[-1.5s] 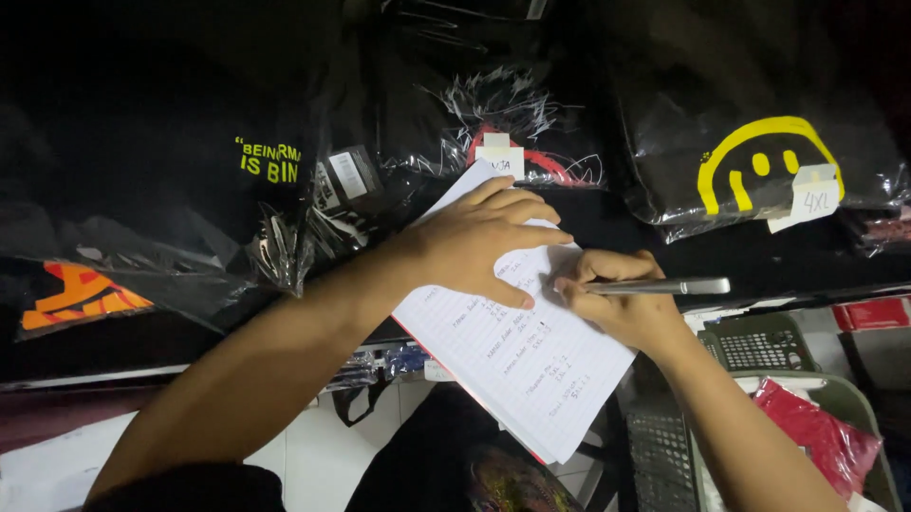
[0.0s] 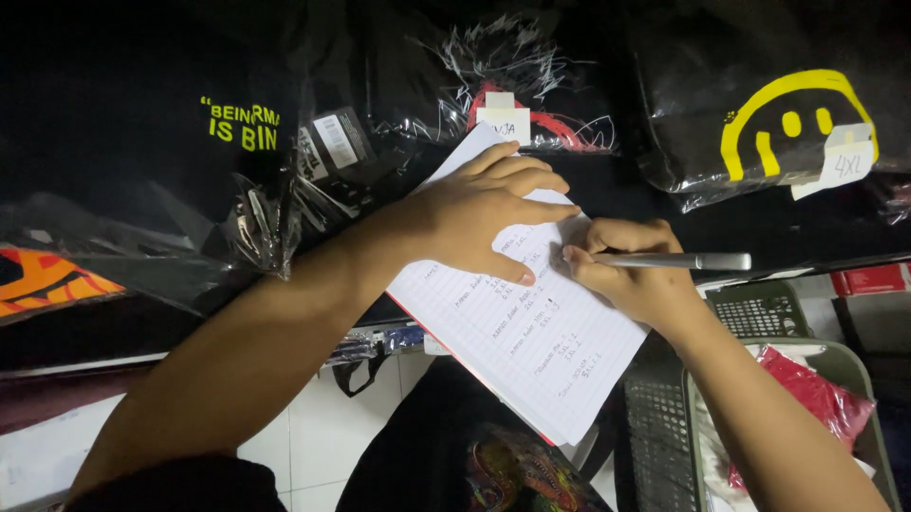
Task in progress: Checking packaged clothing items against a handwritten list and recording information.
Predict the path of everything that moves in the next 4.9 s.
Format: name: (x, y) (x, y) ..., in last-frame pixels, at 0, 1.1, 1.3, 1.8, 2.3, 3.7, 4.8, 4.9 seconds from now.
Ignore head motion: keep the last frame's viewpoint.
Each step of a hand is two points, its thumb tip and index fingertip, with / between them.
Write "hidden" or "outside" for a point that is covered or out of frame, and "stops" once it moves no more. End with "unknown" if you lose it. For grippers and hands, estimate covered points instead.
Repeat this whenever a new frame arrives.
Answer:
silver pen: (660, 260) (662, 260) (680, 255) (668, 255) (676, 248) (721, 280) (666, 254) (672, 263)
left hand: (531, 285)/(566, 216) (529, 283)/(567, 216) (527, 283)/(568, 216) (527, 284)/(566, 217) (529, 284)/(569, 217) (529, 308)/(577, 215) (521, 266)/(555, 185) (526, 271)/(561, 188)
right hand: (564, 252)/(599, 275) (566, 253)/(602, 274) (578, 243)/(611, 265) (568, 245)/(602, 268) (574, 241)/(603, 263) (650, 231)/(657, 261) (572, 269)/(576, 258) (576, 274)/(589, 268)

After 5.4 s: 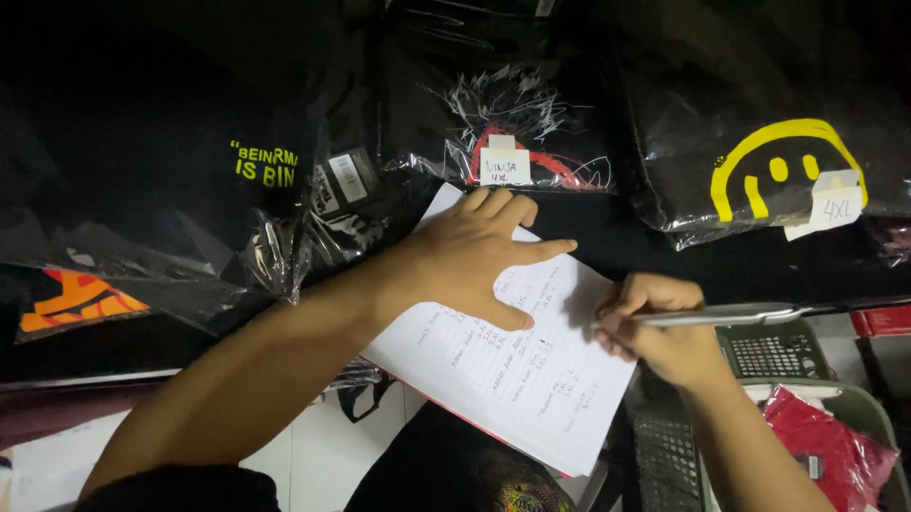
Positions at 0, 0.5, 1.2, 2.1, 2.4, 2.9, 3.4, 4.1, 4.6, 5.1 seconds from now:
silver pen: (700, 317) (674, 310) (648, 321) (655, 316) stops
right hand: (600, 325)/(612, 328) (578, 325)/(597, 327) (551, 327)/(587, 339) (562, 322)/(595, 332) (564, 318)/(596, 330) (561, 316)/(593, 329) (557, 315)/(593, 330) (558, 307)/(596, 326) (559, 314)/(597, 330) (559, 307)/(597, 324)

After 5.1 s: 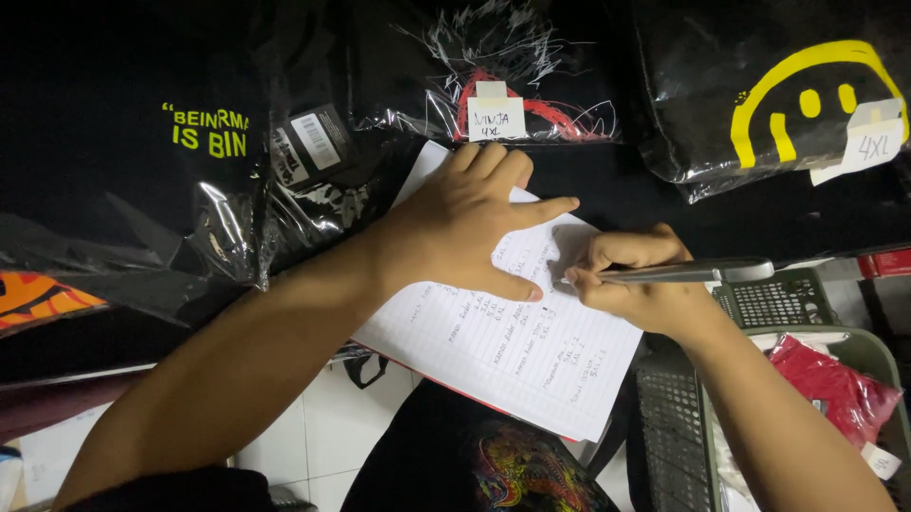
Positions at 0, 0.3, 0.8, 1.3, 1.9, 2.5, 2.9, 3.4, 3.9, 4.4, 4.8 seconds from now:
silver pen: (669, 273) (666, 274) (680, 270) (668, 276) (709, 252) (696, 258) (701, 258) (703, 256) (695, 263) (686, 274) (692, 286)
left hand: (533, 299)/(568, 204) (535, 298)/(574, 204) (534, 298)/(575, 203) (534, 298)/(573, 203) (535, 297)/(577, 206) (533, 300)/(575, 206) (525, 294)/(573, 207) (504, 254)/(563, 194) (518, 262)/(558, 211) (524, 265)/(551, 238) (530, 279)/(561, 227)
right hand: (561, 274)/(603, 291) (569, 276)/(611, 294) (576, 268)/(612, 286) (566, 273)/(606, 291) (602, 245)/(632, 270) (598, 256)/(623, 272) (602, 256)/(629, 272) (601, 256)/(630, 274) (588, 250)/(609, 264) (578, 274)/(610, 288) (580, 287)/(613, 299)

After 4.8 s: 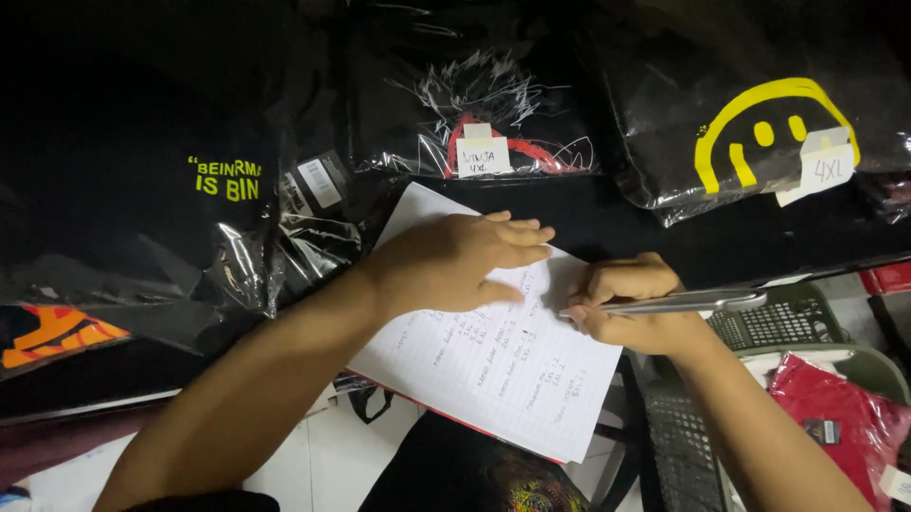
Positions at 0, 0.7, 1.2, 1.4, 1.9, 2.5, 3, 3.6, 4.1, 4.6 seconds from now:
silver pen: (665, 304) (640, 294) (643, 292) (644, 296) (641, 294) (644, 296) (644, 291) (668, 271) (648, 278) (648, 281)
right hand: (564, 308)/(595, 319) (547, 300)/(580, 311) (547, 294)/(582, 308) (544, 298)/(580, 311) (546, 292)/(582, 306) (545, 290)/(584, 308) (543, 290)/(586, 308) (567, 268)/(595, 285) (552, 280)/(586, 294) (553, 278)/(583, 295)

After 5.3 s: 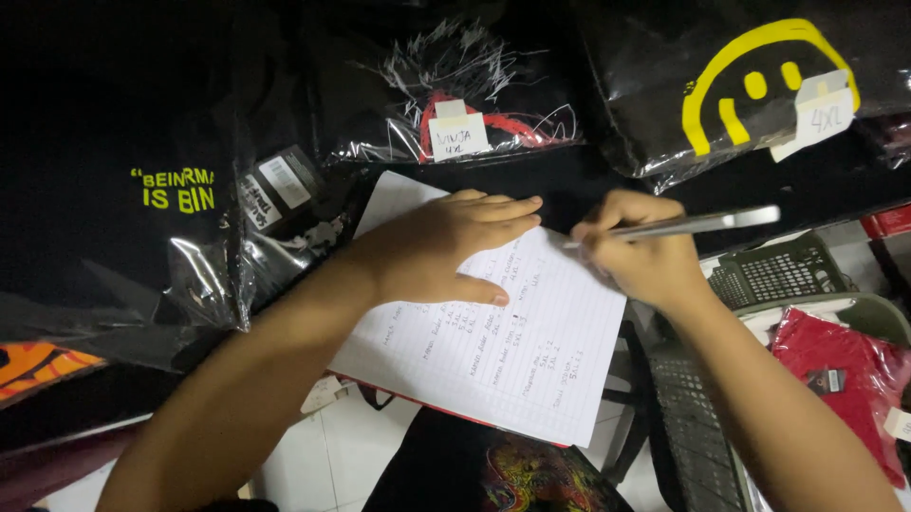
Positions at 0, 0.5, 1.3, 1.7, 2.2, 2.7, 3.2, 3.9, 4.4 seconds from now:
lined notebook with red cover: (477, 310) (489, 332) (599, 232) (509, 200) outside outside (72, 9) (102, 0) (354, 60)
silver pen: (675, 228) (657, 286) (706, 355) (680, 369) (504, 177) (635, 389) (719, 410) outside (795, 214)
bagged black shirt with white and red ninja print: (444, 67) (444, 67) (444, 67) (444, 67) (433, 33) (527, 252) (539, 314) (759, 7) outside
left hand: (500, 290)/(535, 219) (493, 223)/(472, 203) (493, 198)/(490, 112) (417, 123)/(382, 49) (94, 82)/outside (77, 60)/outside (103, 65)/outside (104, 63)/outside (287, 68)/outside
right hand: (574, 232)/(593, 240) (569, 242)/(596, 228) (644, 294)/(710, 293) (634, 300)/(662, 316) (473, 178)/(485, 90) (613, 314)/(594, 310) (639, 328)/(644, 313) outside (726, 207)/(779, 160)

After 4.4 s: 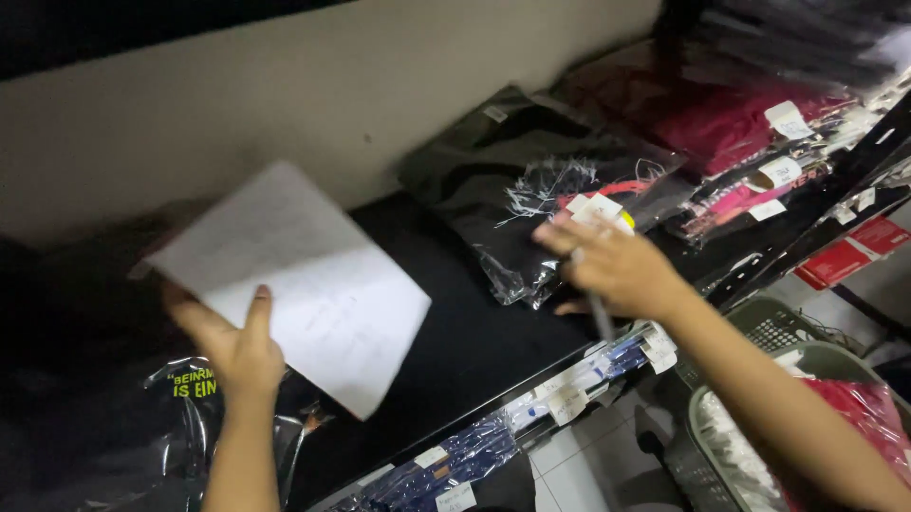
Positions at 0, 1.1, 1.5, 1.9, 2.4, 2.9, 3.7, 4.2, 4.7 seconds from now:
lined notebook with red cover: (292, 284) (411, 345) (413, 335) stops
silver pen: (595, 302) (814, 328) (680, 217) (670, 259) (696, 280) (618, 188) (600, 196) (592, 179) (594, 172)
bagged black shirt with white and red ninja print: (538, 188) (553, 192) (542, 188) (555, 172) (543, 180) (508, 228) (517, 230) (519, 222) (524, 224)
bagged black shirt with yellow smiley print: (569, 256) (569, 256) (553, 263) (565, 250) (558, 255) (516, 320) (513, 322) (512, 302) (522, 319)
left hand: (264, 291)/(174, 275) (441, 245)/(431, 254) (508, 178)/(493, 188) (525, 163)/(489, 187) (510, 178)/(504, 189) (442, 208)/(434, 230) (429, 201)/(426, 234) (437, 210)/(422, 201) (430, 194)/(424, 203)
right hand: (556, 307)/(571, 273) (799, 279)/(772, 283) (656, 193)/(687, 203) (667, 210)/(692, 217) (697, 231)/(715, 244) (598, 169)/(614, 165) (578, 188)/(589, 200) (584, 185)/(592, 184) (589, 170)/(600, 167)

